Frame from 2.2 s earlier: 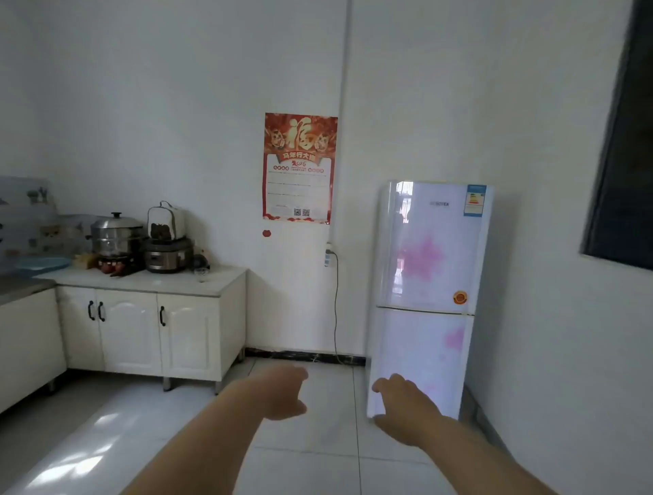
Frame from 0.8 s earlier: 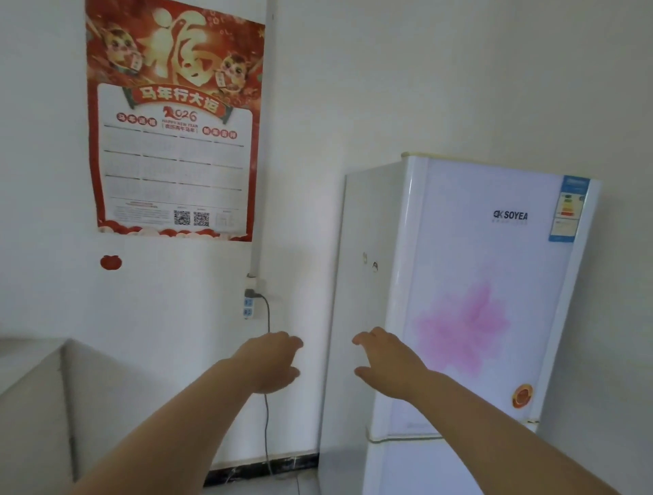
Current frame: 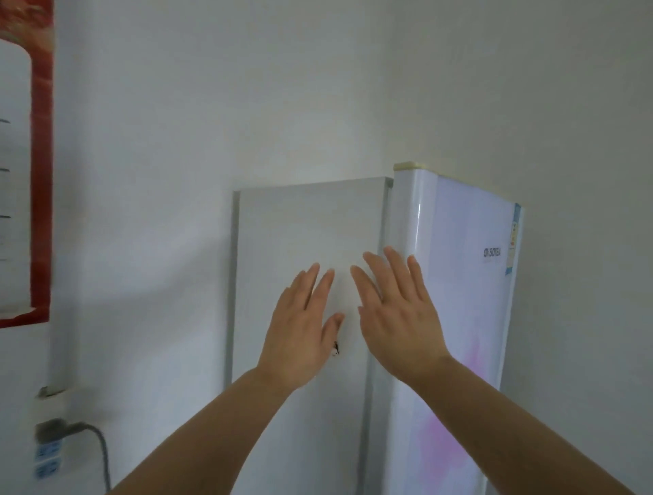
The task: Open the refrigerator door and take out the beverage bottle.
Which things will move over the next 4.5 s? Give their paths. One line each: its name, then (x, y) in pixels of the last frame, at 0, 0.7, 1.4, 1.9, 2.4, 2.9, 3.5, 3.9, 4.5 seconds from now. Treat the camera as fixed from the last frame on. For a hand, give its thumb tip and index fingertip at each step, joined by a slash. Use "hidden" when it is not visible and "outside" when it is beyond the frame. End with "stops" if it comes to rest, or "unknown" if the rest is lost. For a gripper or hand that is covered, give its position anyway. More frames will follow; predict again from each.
white upper refrigerator door with pink flower: (456, 342) (461, 347) (489, 379) (543, 414) (615, 386) stops
left hand: (342, 309)/(328, 270) (362, 286)/(360, 256) (361, 288)/(361, 257) (375, 298)/(370, 261) (436, 380)/(455, 346) (533, 409)/(547, 367) (584, 427)/(599, 391) (513, 489)/(519, 451) outside/(514, 478)
right hand: (372, 306)/(363, 269) (383, 283)/(385, 244) (417, 299)/(415, 249) (506, 330)/(564, 270) (500, 428)/(528, 386) outside/(624, 440) outside/(594, 494) (535, 472)/(575, 464) (530, 481)/(565, 471)

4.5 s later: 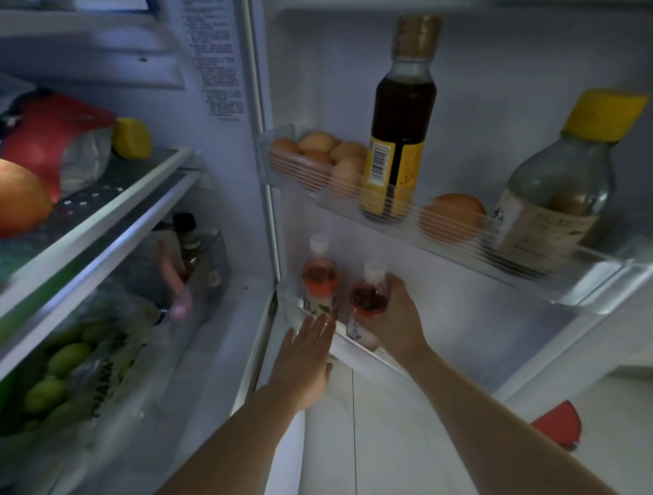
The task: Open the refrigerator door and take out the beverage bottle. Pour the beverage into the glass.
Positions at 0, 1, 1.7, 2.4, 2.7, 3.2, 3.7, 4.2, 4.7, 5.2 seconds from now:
plastic bottle of red tea: (368, 309) (348, 344) outside hidden hidden hidden hidden hidden hidden hidden
white bottle cap: (374, 272) (380, 365) hidden hidden hidden hidden hidden hidden hidden hidden
left hand: (331, 353)/(331, 309) (316, 457)/(303, 418) unknown
right hand: (349, 311)/(376, 278) (359, 462)/(383, 369) unknown

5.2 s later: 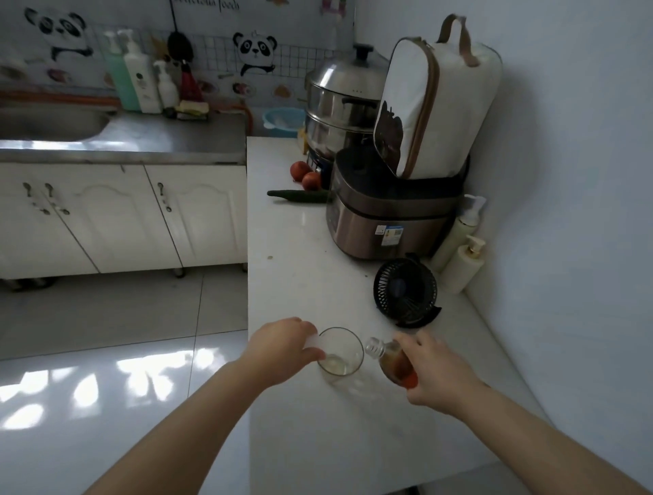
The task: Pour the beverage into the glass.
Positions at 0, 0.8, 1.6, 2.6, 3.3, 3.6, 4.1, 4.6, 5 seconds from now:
plastic bottle of red tea: (418, 373) (432, 365) (424, 369) (404, 343) (412, 326) (412, 322) (409, 317) (412, 309) (411, 312)
white bottle cap: (312, 342) (315, 347) (321, 348) (390, 273) (405, 251) (404, 247) (412, 239) (410, 236) (405, 238)
left hand: (327, 346)/(315, 330) (329, 348)/(319, 330) (334, 350)/(324, 329) (407, 275)/(396, 262) (412, 260)/(427, 242) (409, 259)/(429, 241) (420, 245)/(446, 223) (407, 230)/(421, 202) (410, 232)/(430, 227)
right hand: (405, 385)/(392, 333) (414, 378)/(390, 336) (408, 382)/(390, 334) (378, 340)/(391, 281) (387, 324)/(398, 265) (387, 321)/(398, 259) (387, 314)/(398, 253) (389, 306)/(403, 244) (387, 308)/(396, 248)

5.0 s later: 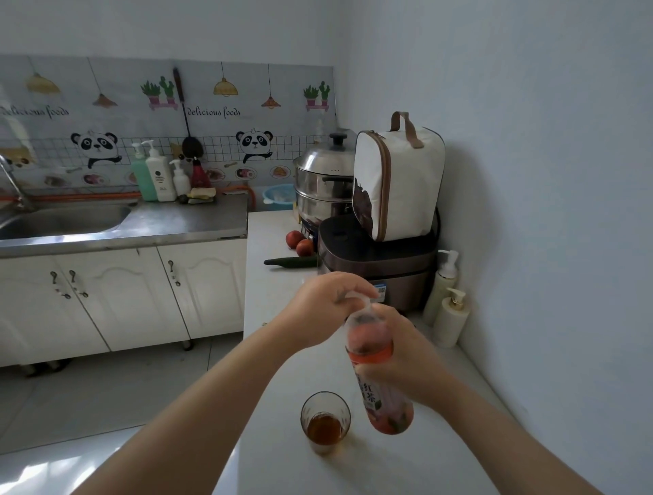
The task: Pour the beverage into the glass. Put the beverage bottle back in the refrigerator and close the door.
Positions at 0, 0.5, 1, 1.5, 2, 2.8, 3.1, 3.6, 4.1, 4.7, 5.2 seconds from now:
plastic bottle of red tea: (377, 369) (378, 373) (427, 385) outside hidden hidden hidden hidden hidden hidden hidden
white bottle cap: (358, 300) (364, 303) (428, 317) (603, 449) hidden hidden hidden hidden hidden hidden hidden
left hand: (362, 294)/(379, 288) (364, 296)/(375, 286) (388, 326)/(383, 293) (456, 408)/(464, 371) outside unknown
right hand: (354, 367)/(359, 309) (356, 372)/(361, 312) (404, 376)/(423, 324) outside/(611, 457) unknown

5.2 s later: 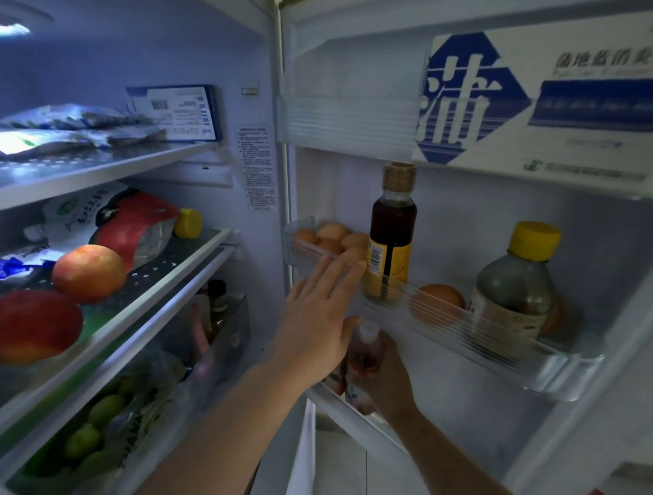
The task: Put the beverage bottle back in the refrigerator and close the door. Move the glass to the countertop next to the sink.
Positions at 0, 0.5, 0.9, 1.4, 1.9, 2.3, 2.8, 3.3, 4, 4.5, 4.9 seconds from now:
white upper refrigerator door with pink flower: (444, 250) (444, 250) (444, 250) (444, 250) (444, 250) (356, 295) (224, 323) (172, 331) (95, 456) hidden hidden
plastic bottle of red tea: (364, 369) (348, 401) (348, 401) (348, 401) (348, 401) (348, 401) hidden hidden hidden hidden hidden
left hand: (361, 312)/(362, 250) (361, 312)/(363, 252) (365, 312)/(359, 247) (374, 393)/(374, 293) (154, 439)/(75, 297) unknown
right hand: (343, 366)/(364, 339) (365, 394)/(365, 351) (484, 385)/(511, 329) (446, 433)/(477, 362) outside unknown

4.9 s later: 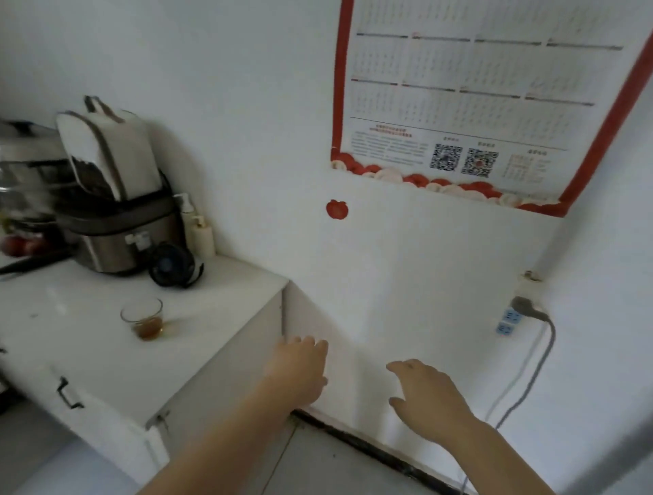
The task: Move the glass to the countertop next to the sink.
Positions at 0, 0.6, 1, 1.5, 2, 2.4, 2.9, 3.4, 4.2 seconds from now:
small clear drinking glass: (144, 319) (144, 319) (144, 319) (144, 319) (144, 318) (125, 296) (69, 292) outside outside
left hand: (326, 370)/(321, 345) (194, 327)/(186, 315) (145, 332)/(128, 322) (146, 328)/(107, 316) (149, 323)/(122, 317) (131, 297)/(100, 289) (83, 296)/(44, 289) outside unknown
right hand: (387, 389)/(382, 356) (239, 310)/(236, 298) (191, 308)/(183, 297) (156, 316)/(151, 297) (154, 320)/(140, 303) (138, 301)/(124, 280) (87, 296)/(62, 276) outside outside

